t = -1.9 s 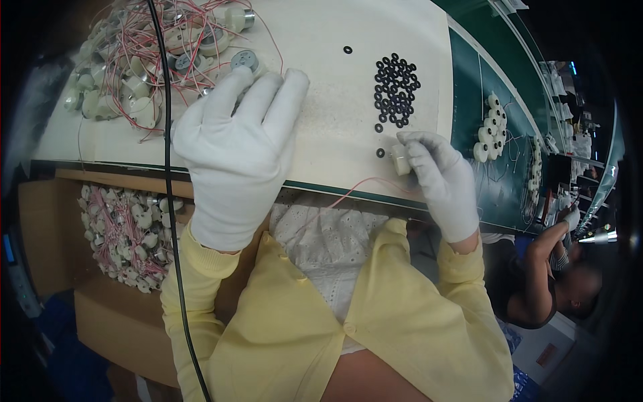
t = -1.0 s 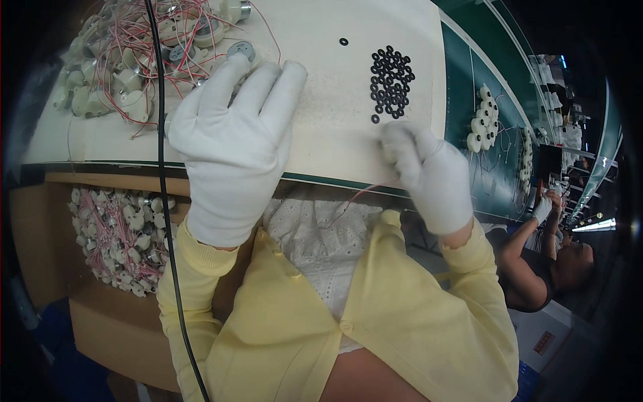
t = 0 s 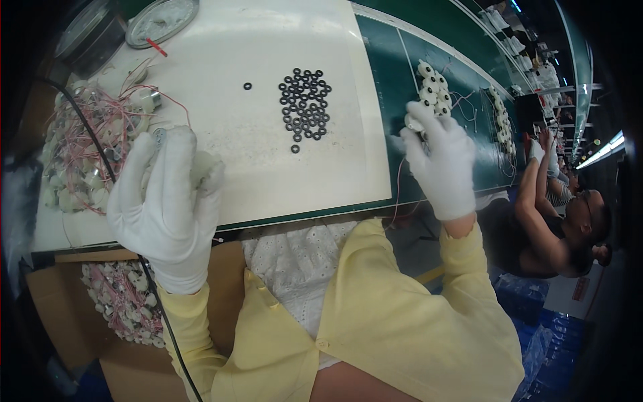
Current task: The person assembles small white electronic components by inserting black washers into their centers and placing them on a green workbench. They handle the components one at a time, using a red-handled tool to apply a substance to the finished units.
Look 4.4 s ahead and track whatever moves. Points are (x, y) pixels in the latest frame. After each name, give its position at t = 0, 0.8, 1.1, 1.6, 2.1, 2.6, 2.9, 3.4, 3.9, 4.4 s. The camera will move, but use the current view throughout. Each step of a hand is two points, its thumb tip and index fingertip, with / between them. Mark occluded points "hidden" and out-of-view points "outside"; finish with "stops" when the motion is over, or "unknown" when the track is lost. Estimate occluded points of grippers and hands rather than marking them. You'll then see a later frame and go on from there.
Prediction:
white round motor with red wires: (204, 169) (253, 220) (401, 174) (461, 239) (347, 161) (339, 153) (328, 135) (332, 142) (348, 153) (387, 147)
left hand: (212, 160)/(188, 122) (332, 238)/(267, 149) (302, 194)/(263, 114) (152, 64)/(146, 65) (181, 91)/(174, 82) (209, 124)/(205, 91) (237, 148)/(237, 114) (244, 147)/(242, 115) (240, 150)/(241, 114) (226, 154)/(233, 118)
right hand: (407, 133)/(410, 110) (308, 231)/(251, 173) (354, 219)/(401, 85) (478, 258)/(401, 185) (348, 163)/(339, 148) (346, 143)/(328, 136) (329, 142)/(311, 126) (353, 146)/(321, 143) (371, 156)/(341, 147) (398, 167)/(394, 146)

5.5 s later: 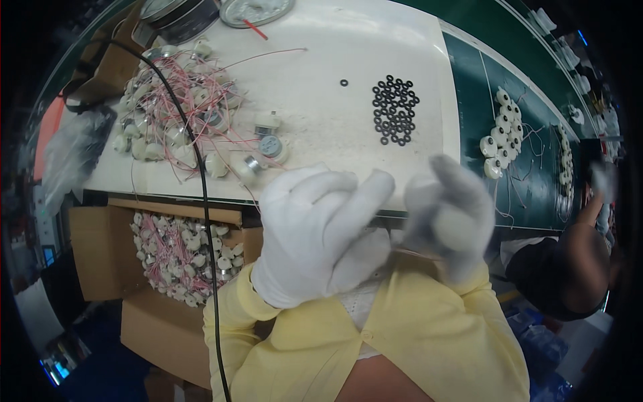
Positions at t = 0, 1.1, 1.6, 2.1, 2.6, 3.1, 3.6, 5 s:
white round motor with red wires: (454, 227) (439, 146) (440, 148) (432, 136) (429, 134) (439, 154) (447, 171) (491, 168)
white round motor with red wires: (246, 167) hidden hidden hidden hidden hidden (300, 163) (388, 209)
white round motor with red wires: (272, 149) (304, 140) (305, 135) (305, 135) (309, 134) (311, 134) (306, 134) (306, 134)
left hand: (366, 223)/(379, 171) (294, 169)/(303, 137) (300, 168)/(302, 127) (299, 167)/(302, 128) (300, 167)/(304, 130) (301, 163)/(308, 128) (287, 168)/(293, 131) (379, 217)/(364, 125)
right hand: (436, 260)/(431, 162) (437, 146)/(431, 131) (439, 143)/(437, 132) (436, 149)/(426, 131) (434, 138)/(423, 129) (452, 157)/(436, 150) (450, 195)/(456, 170) (389, 239)/(402, 207)

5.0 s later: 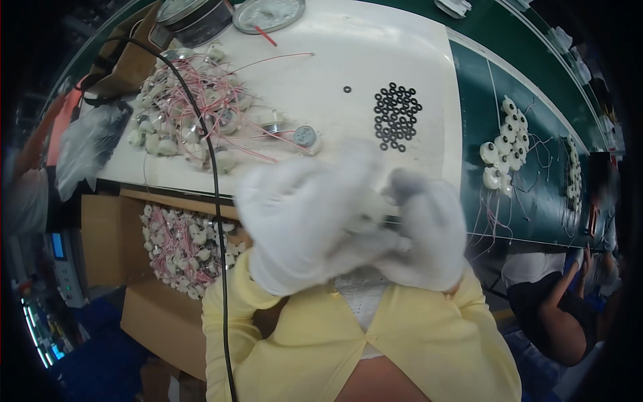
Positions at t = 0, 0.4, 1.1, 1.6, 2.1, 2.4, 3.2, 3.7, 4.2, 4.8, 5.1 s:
white round motor with red wires: (377, 209) (510, 251) (434, 166) (428, 162) (416, 154) (421, 168) (433, 192) (433, 183) (443, 202) (436, 203) (466, 194)
white round motor with red wires: (306, 139) (306, 139) (323, 162) (334, 178) (330, 182) (330, 182) (326, 184) (325, 181) (325, 179) stops
left hand: (373, 218)/(356, 129) (337, 160)/(341, 129) (312, 162)/(310, 137) (335, 181)/(331, 159) (332, 184)/(331, 160) (331, 186)/(331, 160) (329, 181)/(328, 161) (335, 182)/(330, 156) (332, 180)/(329, 155) stops
right hand: (385, 242)/(398, 210) (485, 281)/(489, 211) (431, 167)/(443, 141) (435, 160)/(424, 145) (420, 159)/(419, 139) (423, 179)/(424, 156) (434, 203)/(436, 176) (435, 188)/(435, 169) (449, 208)/(449, 189) (439, 205)/(441, 187) (475, 192)/(475, 177)

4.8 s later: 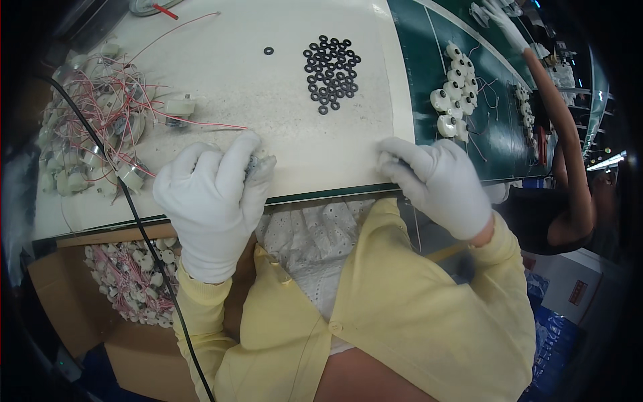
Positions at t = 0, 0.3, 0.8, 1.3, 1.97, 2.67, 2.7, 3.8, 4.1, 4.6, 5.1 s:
white round motor with red wires: (389, 164) (416, 147) (412, 161) (429, 157) (466, 120) stops
white round motor with red wires: (254, 164) (252, 161) (249, 160) (244, 165) (243, 164) (355, 162) (356, 161) (380, 139) (374, 134) (380, 126) (390, 122)
white round motor with red wires: (179, 112) (179, 112) (179, 112) (179, 112) (179, 112) (179, 112) (179, 112) (257, 133) (257, 133) hidden hidden
left hand: (265, 158)/(253, 136) (260, 159)/(251, 136) (246, 158)/(245, 137) (245, 159)/(241, 143) (241, 161)/(238, 142) (336, 197)/(339, 144) (340, 191)/(341, 138) (258, 135)/(246, 91) (259, 137)/(243, 90) (309, 78)/(270, 52) (339, 117)/(313, 88)
right hand: (391, 164)/(390, 145) (426, 144)/(424, 127) (396, 171)/(411, 145) (416, 165)/(430, 140) (467, 137)/(471, 110) (342, 208)/(337, 125) (353, 200)/(341, 117) (374, 108)/(370, 137) (368, 109)/(366, 122) (370, 97)/(388, 119) (381, 98)/(388, 106)

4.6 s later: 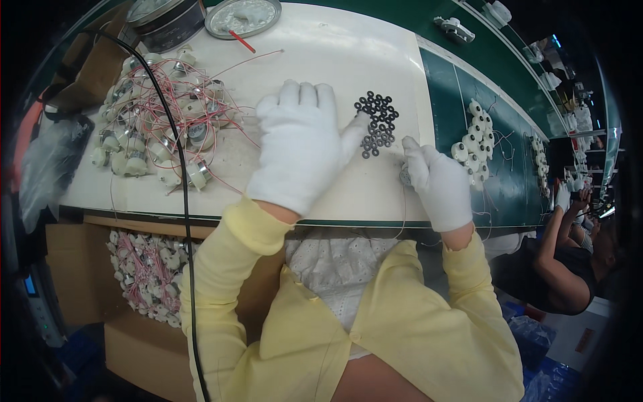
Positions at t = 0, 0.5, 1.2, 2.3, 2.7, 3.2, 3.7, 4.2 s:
white round motor with red wires: (409, 173) (417, 170) (414, 172) (414, 164) (403, 162) (406, 193) (426, 191) (418, 215)
white round motor with red wires: hidden hidden hidden (308, 160) (309, 161) (309, 162) (302, 160) (284, 161)
left hand: (357, 126)/(329, 99) (377, 162)/(361, 135) (324, 156)/(313, 121) (300, 171)/(305, 127) (301, 171)/(305, 130) (304, 172)/(305, 130) (302, 170)/(302, 129) (285, 165)/(288, 129)
right hand: (403, 148)/(416, 168) (411, 149)/(417, 156) (417, 175)/(419, 166) (418, 153)/(410, 147) (398, 157)/(402, 154) (400, 200)/(411, 182) (435, 186)/(437, 171) (440, 206)/(438, 191)

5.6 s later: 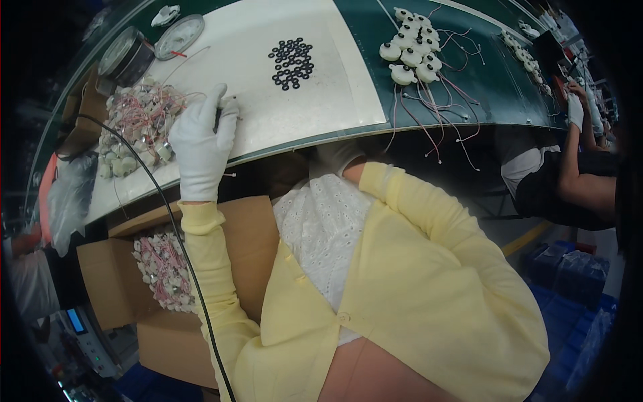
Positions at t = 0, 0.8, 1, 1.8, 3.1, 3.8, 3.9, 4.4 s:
white round motor with red wires: hidden (520, 93) (478, 49) (426, 38) (426, 38) hidden hidden hidden
white round motor with red wires: (227, 107) (227, 117) (225, 119) (224, 128) (234, 122) (416, 75) (435, 63) (361, 88)
left hand: (231, 107)/(225, 88) (229, 117)/(224, 92) (226, 123)/(220, 98) (226, 132)/(216, 106) (232, 131)/(227, 97) (331, 165)/(323, 145) (273, 147)/(263, 125) (201, 149)/(190, 123)
right hand: (308, 139)/(305, 124) (493, 169)/(481, 126) (465, 95)/(468, 73) (453, 88)/(454, 74) (434, 57)/(431, 1) (430, 44)/(369, 37) (442, 30)/(395, 34) (353, 99)/(353, 79)

